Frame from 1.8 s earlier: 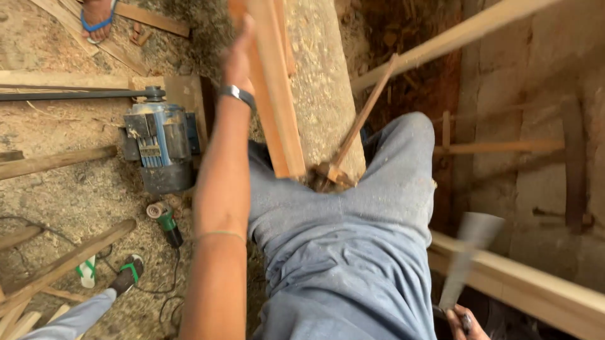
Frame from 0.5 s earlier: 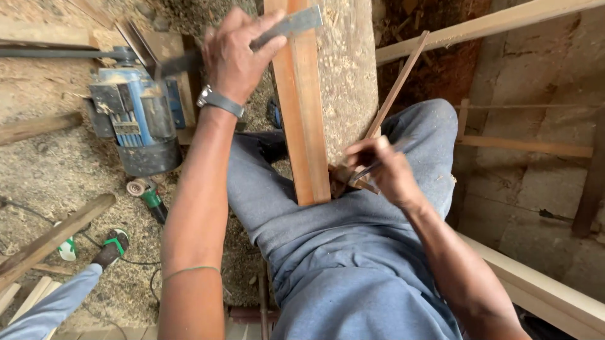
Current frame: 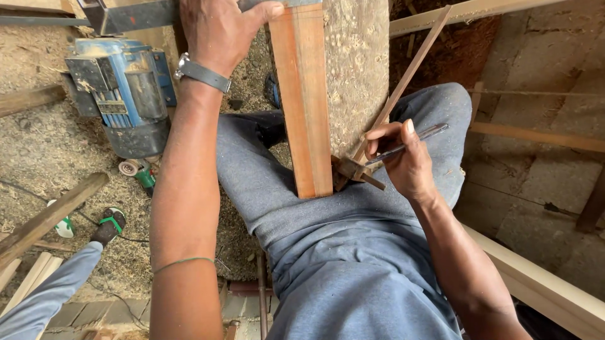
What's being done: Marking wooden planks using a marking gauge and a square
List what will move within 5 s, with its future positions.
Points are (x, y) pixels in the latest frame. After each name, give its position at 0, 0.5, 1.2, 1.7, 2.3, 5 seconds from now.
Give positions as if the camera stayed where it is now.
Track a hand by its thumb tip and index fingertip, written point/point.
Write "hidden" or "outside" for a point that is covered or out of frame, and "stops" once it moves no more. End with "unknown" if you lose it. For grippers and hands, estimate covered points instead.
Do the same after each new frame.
wooden plank with a grey stripe: (302, 90) (302, 90) (302, 90) (302, 90) (302, 90) (306, 106)
dark pen: (406, 144) (407, 126) (336, 55) (333, 55) (336, 55) hidden
right hand: (408, 122)/(369, 137) (413, 99)/(364, 119) (314, 41)/(315, 25) stops

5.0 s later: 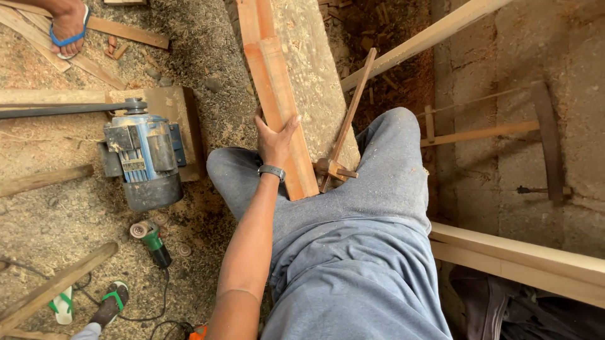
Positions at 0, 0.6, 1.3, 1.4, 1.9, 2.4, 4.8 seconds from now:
wooden plank with a grey stripe: (281, 115) (275, 110) (331, 148) (350, 158) (363, 186) (269, 177) (267, 189)
wooden marking gauge with a long beam: (344, 130) (340, 128) (468, 44) (473, 43) (441, 65) (416, 82) hidden
left hand: (297, 117)/(262, 107) (292, 112)/(250, 100) (361, 165)/(297, 108) (381, 182)/(317, 117) (389, 202)/(329, 138) (273, 186)/(252, 154) (268, 180)/(246, 158)

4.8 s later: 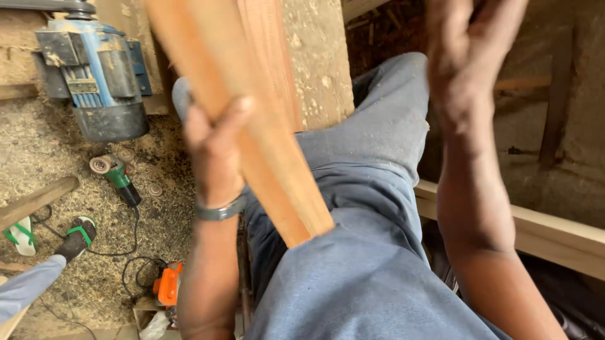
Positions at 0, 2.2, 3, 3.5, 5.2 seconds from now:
wooden plank with a grey stripe: (246, 113) (318, 116) (279, 143) (300, 142) (218, 142)
wooden marking gauge with a long beam: hidden hidden (385, 16) (408, 36) hidden
left hand: (247, 102)/(217, 69) (312, 65)/(253, 7) (264, 106)/(235, 70) (299, 112)/(292, 88) (182, 99)/(124, 79)

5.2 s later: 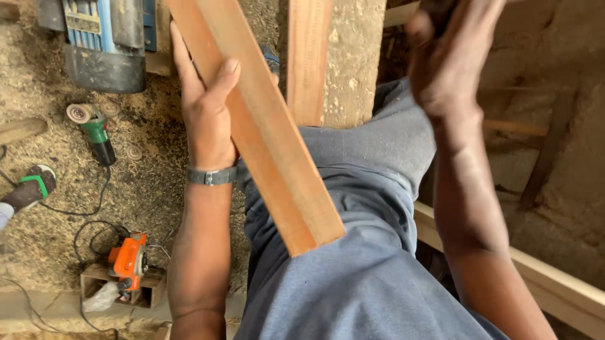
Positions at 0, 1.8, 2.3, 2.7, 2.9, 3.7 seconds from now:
wooden plank with a grey stripe: (257, 118) (394, 154) (397, 165) (306, 105) (283, 118) (364, 123)
wooden marking gauge with a long beam: hidden (493, 54) (439, 48) (411, 45) (403, 44) (491, 29)
left hand: (239, 65)/(173, 27) (412, 110)/(373, 27) (423, 106)/(384, 29) (299, 54)/outside (270, 70)/(232, 25) (384, 55)/outside

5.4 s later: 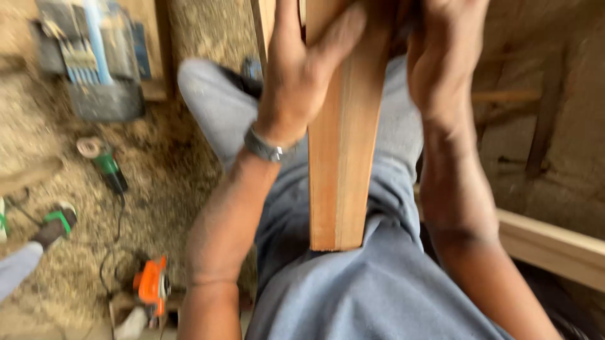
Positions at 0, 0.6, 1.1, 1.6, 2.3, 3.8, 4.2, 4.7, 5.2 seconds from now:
wooden plank with a grey stripe: hidden (376, 151) (382, 158) (395, 157) outside outside (344, 5) (339, 23) (339, 23)
plain reddish wooden plank: (266, 24) (266, 24) (266, 24) (266, 24) (266, 24) (266, 24) (266, 24) (266, 24) (283, 26)
wooden marking gauge with a long beam: hidden (589, 37) outside outside outside (564, 76) (477, 141) (468, 139) (458, 136)
right hand: outside/(451, 11) (467, 97)/(489, 30) (500, 51)/outside outside outside (519, 55)/(538, 30) (427, 131)/(444, 110) (420, 136)/(438, 110) (400, 136)/(423, 109)

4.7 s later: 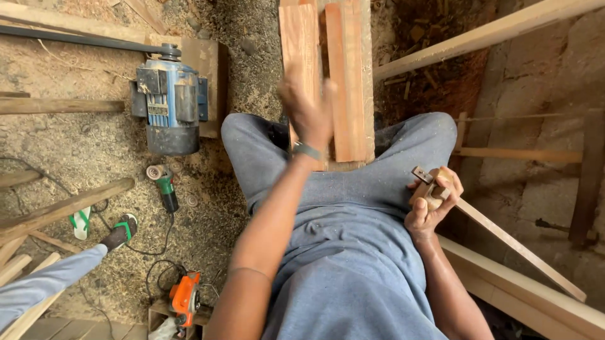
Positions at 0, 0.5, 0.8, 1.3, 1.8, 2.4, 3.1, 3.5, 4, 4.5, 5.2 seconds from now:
plain reddish wooden plank: (302, 71) (307, 93) (297, 24) (272, 70) (233, 111) (301, 89) (271, 94) (292, 130) (302, 185) (308, 181) (308, 178)
wooden marking gauge with a long beam: (468, 210) (461, 205) (470, 202) (485, 184) (455, 200) (459, 118) (377, 58) (382, 72) (417, 230) (396, 238) (390, 239)
left hand: (329, 83)/(303, 63) (304, 66)/(300, 75) (320, 34)/(304, 20) (239, 39)/(266, 36) (223, 62)/(265, 54) (301, 94)/(294, 73) (295, 81)/(284, 44) (318, 127)/(302, 100) (313, 239)/(308, 228) (323, 221)/(323, 221) (322, 215)/(324, 216)
right hand: (418, 202)/(439, 178) (402, 198)/(425, 175) (415, 194)/(437, 168) (436, 194)/(453, 152) (415, 202)/(425, 171) (413, 126)/(402, 77) (319, 84)/(317, 46) (329, 78)/(333, 66) (406, 236)/(388, 213) (369, 265)/(354, 233) (353, 264)/(351, 245)

